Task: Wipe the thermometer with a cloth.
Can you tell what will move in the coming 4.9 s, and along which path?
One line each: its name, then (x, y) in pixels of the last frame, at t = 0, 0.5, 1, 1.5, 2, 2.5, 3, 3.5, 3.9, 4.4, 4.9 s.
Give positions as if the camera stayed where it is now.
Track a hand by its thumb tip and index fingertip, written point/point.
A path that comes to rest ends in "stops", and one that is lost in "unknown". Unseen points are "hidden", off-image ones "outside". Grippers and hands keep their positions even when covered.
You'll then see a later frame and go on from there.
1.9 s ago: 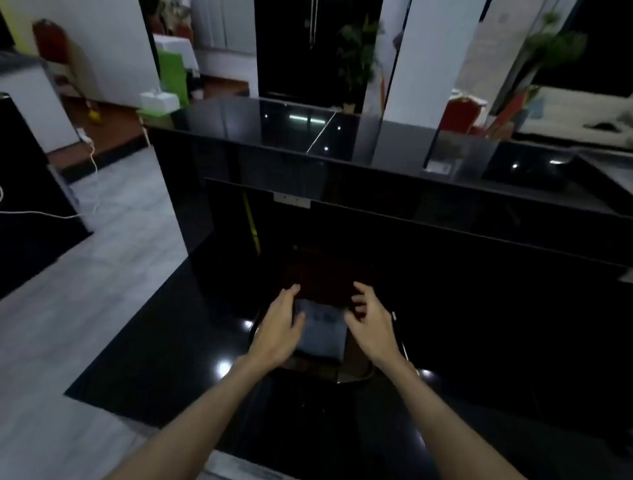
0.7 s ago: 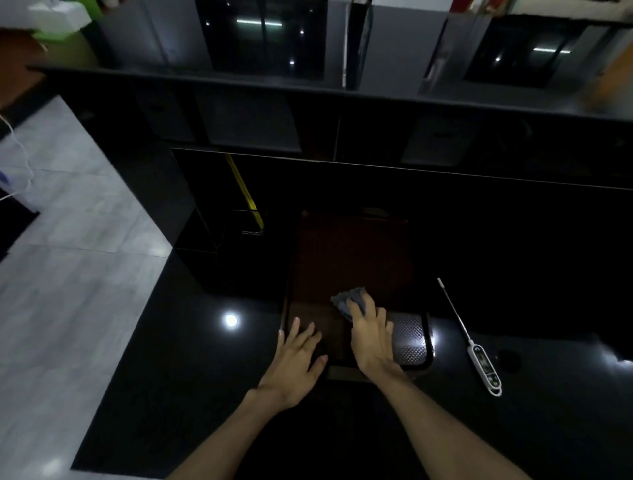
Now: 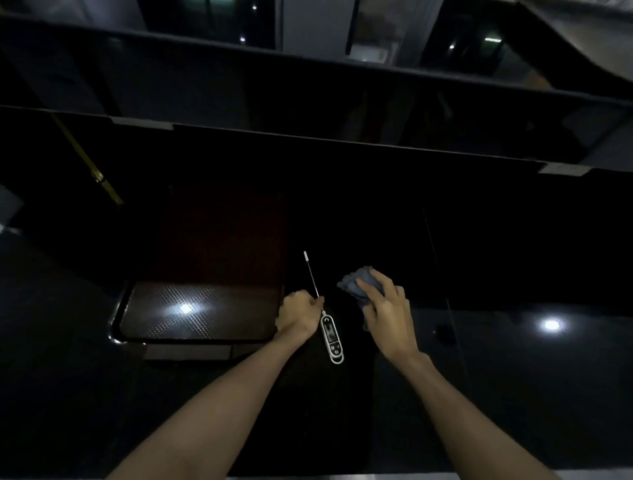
blue-gray cloth: (359, 285) (368, 293) (355, 268) (347, 312) (350, 309) (349, 321) (357, 332) (347, 290) (353, 288) (356, 294) (358, 297)
white digital probe thermometer: (328, 327) (332, 329) (343, 301) (340, 276) (342, 269) (341, 270) (333, 274) (334, 303) (332, 302) stops
left hand: (320, 295)/(315, 307) (325, 298)/(323, 309) (334, 265)/(347, 267) (342, 238)/(339, 255) (347, 228)/(341, 249) (344, 223)/(338, 241) (335, 225)/(329, 245) (341, 230)/(338, 251) (342, 230)/(337, 252) (351, 236)/(338, 253) (347, 232)/(338, 250)
right hand: (371, 307)/(362, 279) (376, 312)/(368, 286) (369, 292)/(351, 261) (369, 335)/(345, 307) (367, 336)/(341, 298) (365, 345)/(336, 313) (375, 348)/(345, 324) (362, 311)/(337, 266) (364, 314)/(339, 267) stops

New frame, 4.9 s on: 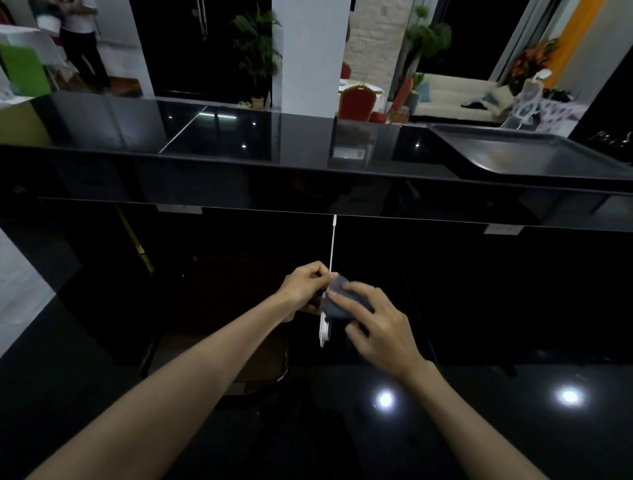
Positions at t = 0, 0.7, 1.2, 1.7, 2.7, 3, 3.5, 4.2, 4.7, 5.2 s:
blue-gray cloth: (342, 299) (338, 333) (337, 348) (338, 339) (345, 351) (340, 309) (337, 318) (350, 332) (357, 280) (340, 298)
white digital probe thermometer: (324, 320) (329, 297) (328, 303) (327, 302) (328, 302) (331, 334) (327, 294) (324, 319) (329, 341) (333, 332)
left hand: (335, 272)/(330, 284) (331, 268)/(325, 281) (331, 271)/(324, 282) (331, 266)/(321, 278) (336, 270)/(326, 279) (342, 272)/(331, 284) (333, 272)/(323, 285) (334, 288)/(326, 301) (356, 311)/(352, 323) (338, 331)/(343, 327)
right hand: (350, 321)/(332, 291) (348, 363)/(326, 333) (351, 375)/(327, 348) (352, 369)/(327, 339) (360, 374)/(335, 351) (350, 338)/(331, 304) (347, 352)/(329, 315) (372, 352)/(344, 323) (363, 291)/(353, 277) (360, 317)/(336, 296)

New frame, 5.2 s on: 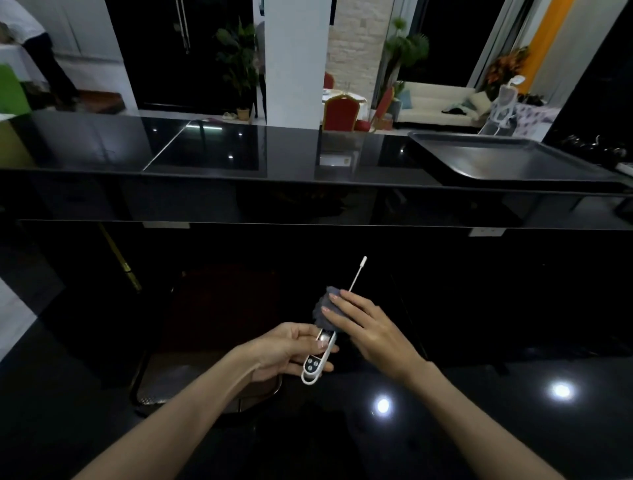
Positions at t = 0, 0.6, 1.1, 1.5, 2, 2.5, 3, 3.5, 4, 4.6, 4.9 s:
blue-gray cloth: (330, 309) (347, 293) (342, 309) (322, 315) (328, 307) (342, 287) (340, 260) (321, 274) (274, 323) (207, 346) (205, 341)
white digital probe thermometer: (324, 343) (329, 351) (317, 351) (325, 354) (326, 347) (324, 343) (319, 353) (305, 354) (270, 358) (170, 387) (171, 391)
left hand: (330, 342)/(335, 338) (336, 363)/(332, 350) (317, 359)/(318, 348) (331, 354)/(329, 349) (326, 350)/(337, 342) (326, 346)/(334, 337) (322, 359)/(329, 348) (306, 360)/(314, 350) (275, 363)/(276, 355) (170, 387)/(170, 380) (169, 391)/(169, 380)
right hand: (351, 327)/(327, 307) (366, 311)/(343, 293) (347, 312)/(338, 299) (341, 341)/(316, 315) (346, 325)/(325, 305) (351, 288)/(346, 256) (358, 287)/(340, 258) (336, 291)/(323, 269) (275, 346)/(260, 327) (207, 355)/(194, 352) (188, 369)/(193, 338)

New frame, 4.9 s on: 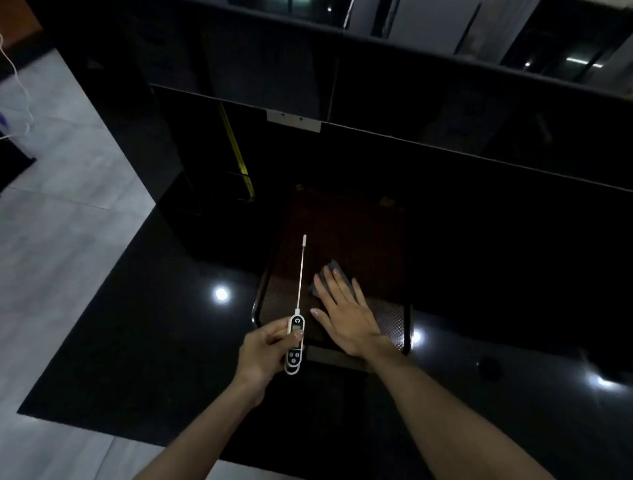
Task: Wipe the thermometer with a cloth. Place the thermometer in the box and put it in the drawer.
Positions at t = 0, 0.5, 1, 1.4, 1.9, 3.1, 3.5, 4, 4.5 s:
blue-gray cloth: (329, 279) (345, 298) stops
white digital probe thermometer: (297, 328) (342, 341) (447, 410) (450, 419) stops
left hand: (302, 333)/(301, 320) (347, 350)/(343, 334) (464, 427)/(448, 414) (468, 433)/(449, 425) (307, 433)/(310, 420) (246, 402)/(253, 373) (247, 403)/(252, 376) (245, 403)/(252, 378) (212, 442)/(226, 410)
right hand: (314, 308)/(319, 274) (394, 314)/(401, 282) (512, 429)/(509, 383) (513, 453)/(502, 410) outside outside outside/(267, 476) outside (312, 449)/(307, 451)

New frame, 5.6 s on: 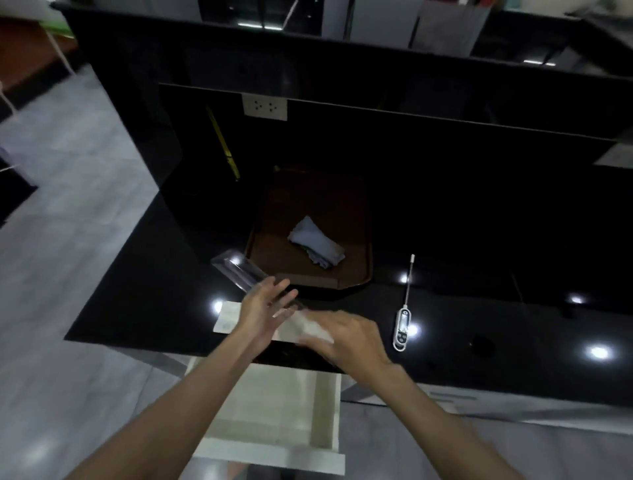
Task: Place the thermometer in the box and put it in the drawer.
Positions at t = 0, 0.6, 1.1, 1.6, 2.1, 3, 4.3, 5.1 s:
white digital probe thermometer: (404, 319) (378, 303) (255, 318) (215, 331) (203, 311) (210, 303) (233, 306) (262, 418)
clear plastic blister cover: (265, 289) (278, 322) (234, 302) (174, 322) (155, 311) (172, 299) (211, 304) (230, 409)
white cardboard backing card: (285, 328) (284, 325) (284, 325) (285, 323) (307, 323) (292, 337) (218, 299) (232, 405)
left hand: (274, 283)/(277, 279) (257, 277)/(290, 291) (236, 278)/(270, 285) (181, 298)/(196, 295) (174, 295)/(193, 289) (204, 284)/(213, 282) (204, 282)/(228, 303) (200, 314)/(196, 291)
right hand: (303, 333)/(305, 307) (372, 304)/(383, 307) (246, 357)/(256, 317) (277, 373)/(274, 316) (312, 318)/(306, 306) (276, 319)/(279, 308) (277, 309)/(266, 302) (277, 403)/(269, 399)

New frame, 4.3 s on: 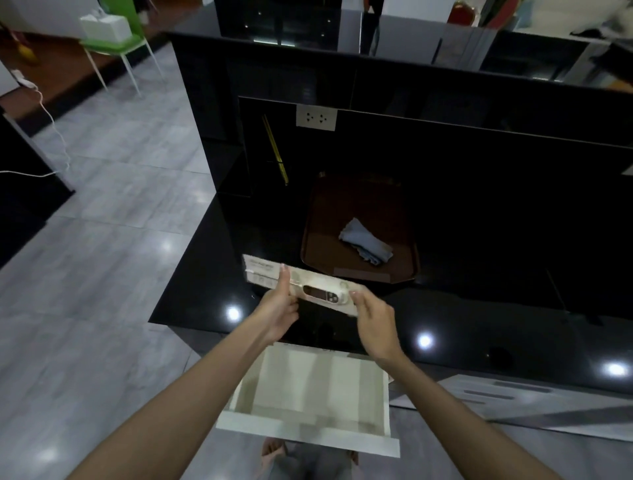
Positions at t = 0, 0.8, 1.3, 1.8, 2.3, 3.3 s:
white digital probe thermometer: (312, 291) (332, 397) (320, 414) (307, 413) (307, 413) hidden
white drawer: (314, 401) (314, 401) (314, 401) (314, 401) (315, 395) (315, 366)
clear plastic blister cover: (303, 286) (308, 386) (302, 407) (294, 411) (294, 411) hidden
white cardboard backing card: (301, 284) (305, 384) (300, 406) (293, 408) (293, 408) hidden
left hand: (287, 269)/(299, 291) (281, 298)/(272, 279) (308, 322)/(307, 300) stops
right hand: (355, 293)/(344, 288) (345, 382)/(337, 379) (330, 401)/(323, 399) (316, 405)/(315, 385) (299, 479)/(307, 441) (326, 389)/(333, 371)

